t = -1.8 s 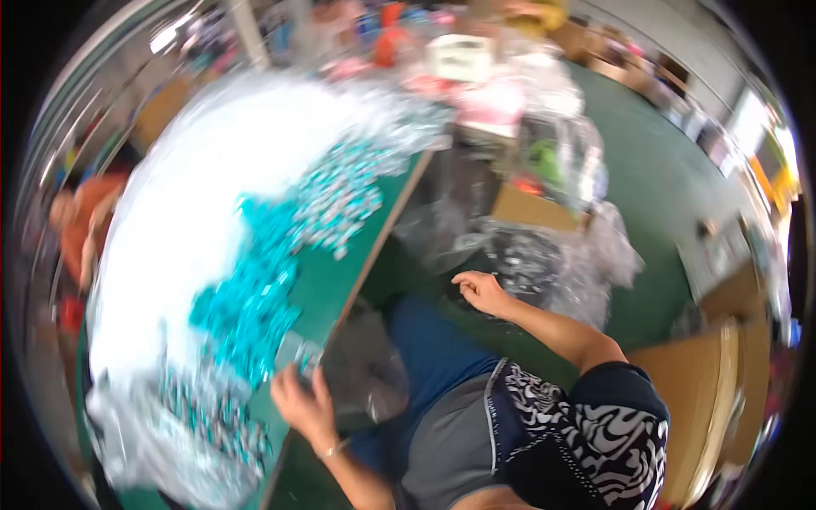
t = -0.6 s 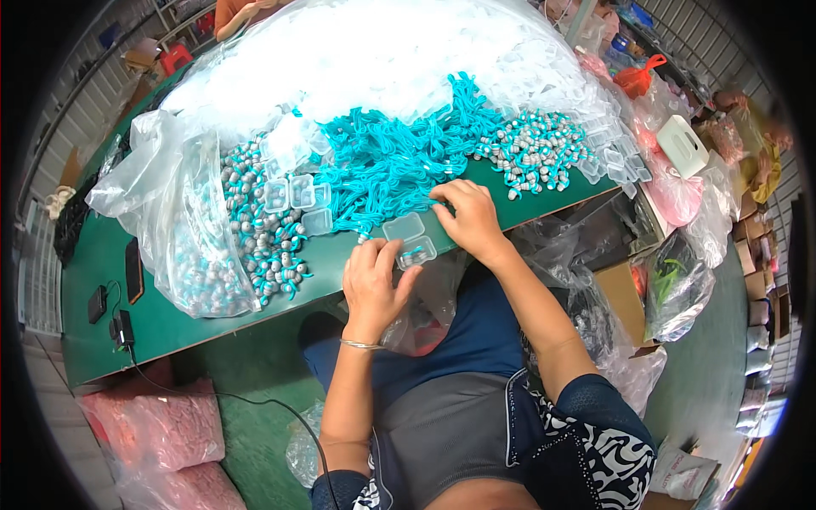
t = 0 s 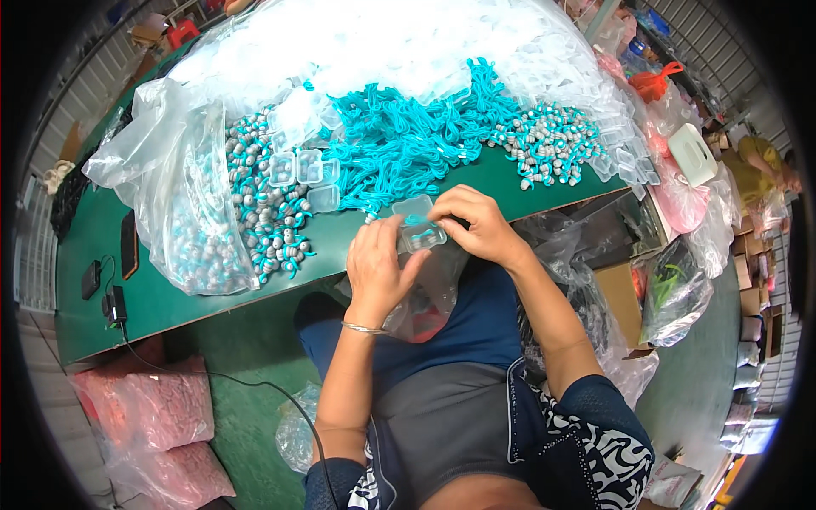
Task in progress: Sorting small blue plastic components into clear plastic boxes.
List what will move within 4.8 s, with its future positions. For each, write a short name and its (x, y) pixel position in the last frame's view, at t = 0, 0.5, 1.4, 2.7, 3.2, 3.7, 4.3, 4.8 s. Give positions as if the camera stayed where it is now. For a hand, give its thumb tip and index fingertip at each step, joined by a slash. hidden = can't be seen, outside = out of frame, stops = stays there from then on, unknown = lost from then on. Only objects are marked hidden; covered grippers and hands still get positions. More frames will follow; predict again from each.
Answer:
clear hinged plastic box: (418, 223) (417, 221) (418, 221) (422, 222) (425, 234) (426, 248) (423, 306) hidden
coiled blue cord: (416, 219) (419, 233) (422, 230) (427, 230) (427, 237) (425, 277) (423, 308) hidden
left hand: (423, 252)/(402, 219) (425, 252)/(407, 224) (424, 253)/(411, 225) (421, 252)/(407, 223) (416, 247)/(409, 217) (419, 250)/(409, 246) (371, 240)/(364, 232) (366, 232)/(365, 225)
right hand: (441, 223)/(433, 218) (439, 231)/(429, 223) (437, 257)/(432, 222) (431, 206)/(433, 194) (438, 245)/(434, 227) (428, 257)/(427, 238) (433, 306)/(426, 298) (330, 188)/(320, 159)

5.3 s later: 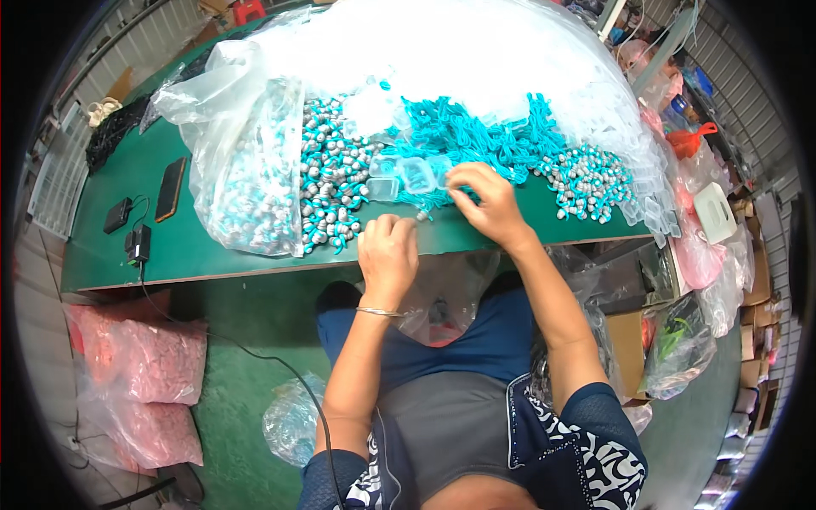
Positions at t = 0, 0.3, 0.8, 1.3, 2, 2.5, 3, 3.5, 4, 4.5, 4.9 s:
clear hinged plastic box: (427, 175) (472, 218) (456, 224) (459, 237) (467, 225) stops
coiled blue cord: hidden hidden hidden hidden hidden hidden hidden hidden hidden (486, 200) (472, 221)
gray earplug with blue stem: hidden hidden (420, 220) (434, 231) (455, 233) (469, 245) (469, 243) (469, 242) (469, 241) (469, 247) hidden
gray earplug with blue stem: hidden hidden hidden hidden hidden (558, 214) (496, 237) (487, 238) (478, 240) stops
left hand: (412, 231)/(411, 224) (418, 225)/(414, 212) (418, 228)/(415, 216) (435, 238)/(431, 228) (454, 237)/(445, 226) (458, 254)/(456, 219) (465, 254)/(471, 233) (462, 255)/(464, 223) (465, 258)/(462, 226) stops
right hand: (453, 192)/(454, 186) (502, 219)/(495, 215) (483, 236)/(479, 226) (473, 260)/(469, 253) (543, 215)/(539, 208) (559, 217)/(562, 207) (503, 238)/(502, 230) (478, 240)/(474, 232) (491, 207)/(489, 201) (491, 202)/(490, 199) (491, 226)/(495, 221)

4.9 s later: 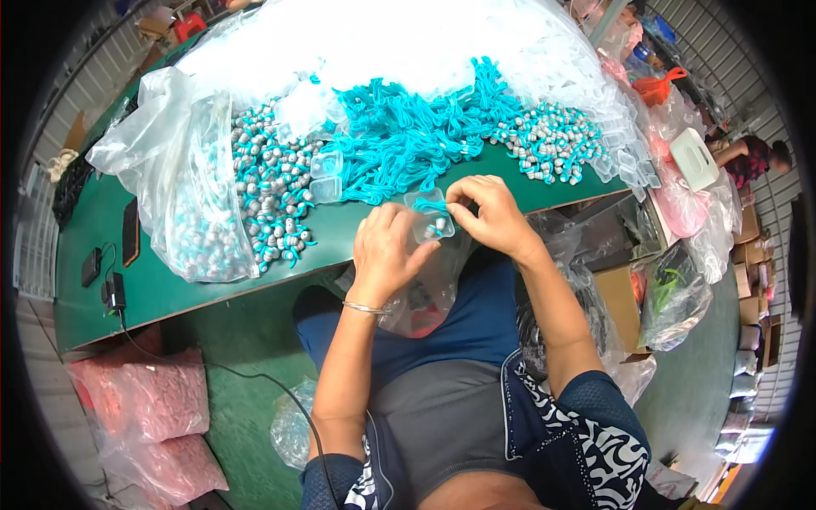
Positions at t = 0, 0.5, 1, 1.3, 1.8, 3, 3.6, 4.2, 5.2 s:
clear hinged plastic box: (326, 177) (326, 177) (326, 177) (326, 177) (326, 177) (326, 177) (326, 177) (326, 179) (427, 216)
coiled blue cord: (430, 205) (432, 222) (435, 221) (435, 222) (437, 222) hidden hidden hidden hidden
left hand: (433, 245)/(418, 218) (432, 243)/(416, 214) (433, 244)/(418, 217) (432, 241)/(416, 199) (429, 236)/(422, 208) (406, 231)/(403, 221) (391, 224)/(391, 217) (385, 230)/(385, 224) (391, 223)/(386, 207)
right hand: (451, 207)/(455, 201) (451, 215)/(451, 209) (439, 198)/(437, 187) (449, 208)/(442, 197) (449, 237)/(442, 210) (437, 285)/(434, 268) (447, 211)/(442, 208) (349, 173)/(323, 170) (438, 194)/(448, 205)

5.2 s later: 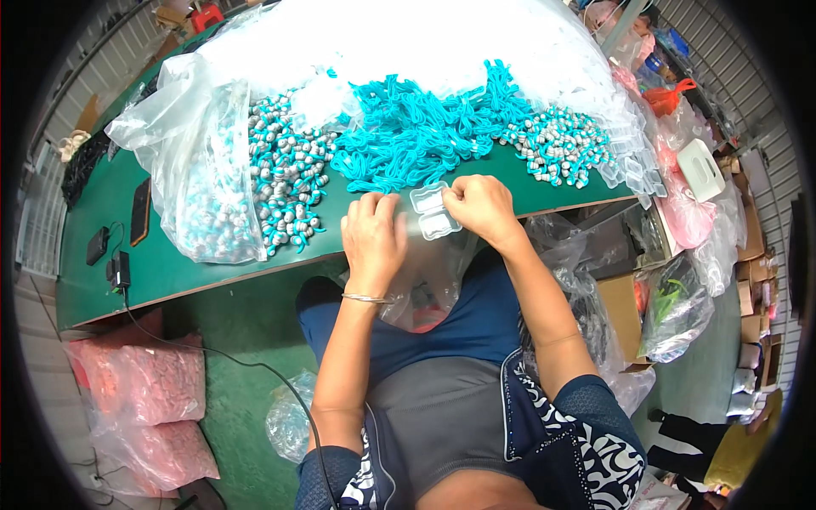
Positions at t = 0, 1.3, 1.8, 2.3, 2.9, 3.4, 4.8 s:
gray earplug with blue stem: hidden hidden hidden (374, 209) (371, 206) (417, 211) (432, 221)
gray earplug with blue stem: hidden hidden hidden hidden (518, 149) (476, 181) (446, 218)
left hand: (399, 216)/(396, 199) (320, 197)/(324, 184) (312, 196)/(317, 194) (366, 210)/(369, 202) (364, 211)/(365, 199) (412, 216)/(410, 202) (434, 235)/(425, 204)
right hand: (447, 191)/(456, 202) (465, 188)/(469, 190) (491, 188)/(494, 191) (524, 157)/(521, 148) (521, 156)/(521, 152) (482, 186)/(484, 182) (457, 159)/(455, 150)

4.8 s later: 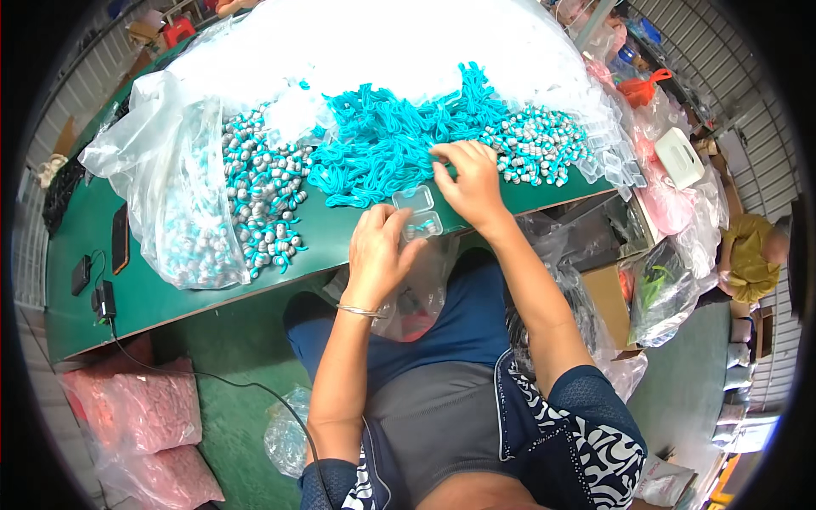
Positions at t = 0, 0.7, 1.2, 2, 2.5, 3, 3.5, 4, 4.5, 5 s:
clear hinged plastic box: (417, 213) (415, 211) (410, 216) (402, 221) (404, 223) (403, 220) (406, 221) (418, 249) (416, 293) hidden
coiled blue cord: (435, 158) (417, 220) (409, 225) (397, 220) (398, 222) (396, 219) (398, 219) (414, 249) hidden hidden
left hand: (417, 244)/(406, 213) (419, 243)/(409, 211) (411, 244)/(399, 217) (392, 228)/(381, 202) (394, 234)/(377, 216) (395, 229)/(376, 212) (397, 228)/(380, 206) (407, 257)/(399, 239) (400, 245)/(393, 235) (380, 219)/(376, 218)
right hand: (436, 166)/(433, 156) (432, 222)/(425, 214) (417, 202)/(417, 188) (408, 239)/(408, 216) (412, 242)/(414, 221) (408, 237)/(413, 219) (407, 239)/(411, 218) (420, 258)/(426, 237) (421, 295)/(420, 283) (384, 254)/(391, 235)

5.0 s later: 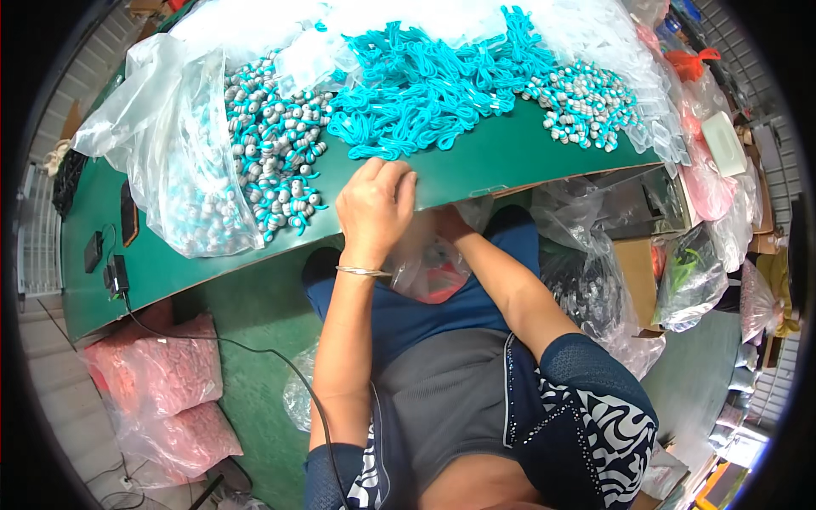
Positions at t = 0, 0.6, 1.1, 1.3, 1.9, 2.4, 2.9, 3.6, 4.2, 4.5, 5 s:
clear hinged plastic box: hidden hidden hidden (312, 65) (439, 169) stops
gray earplug with blue stem: hidden hidden hidden hidden hidden hidden (369, 183) (370, 188) (379, 186) (428, 184) (443, 184)
gray earplug with blue stem: hidden hidden hidden hidden hidden hidden hidden (361, 175) (380, 167) stops
gray earplug with blue stem: hidden hidden hidden hidden hidden hidden hidden (524, 91) (500, 142) (468, 167) (454, 180)
left hand: (409, 173)/(405, 172) (407, 177)/(404, 172) (398, 167)/(397, 163) (399, 169)/(396, 166) (354, 193)/(349, 177) (312, 190)/(311, 186) (361, 180)/(360, 173) (365, 193)/(357, 187) (378, 189)/(376, 173) (423, 189)/(418, 175) (444, 192)/(430, 172)
right hand: (411, 206)/(418, 186) (385, 240)/(383, 234) (324, 84)/(312, 69) (321, 86)/(315, 80) (462, 195)/(460, 185) (454, 201)/(452, 184) (474, 178)/(473, 162) (524, 97)/(525, 94) (502, 145)/(498, 135) (476, 171)/(472, 163) (462, 156)/(456, 149)

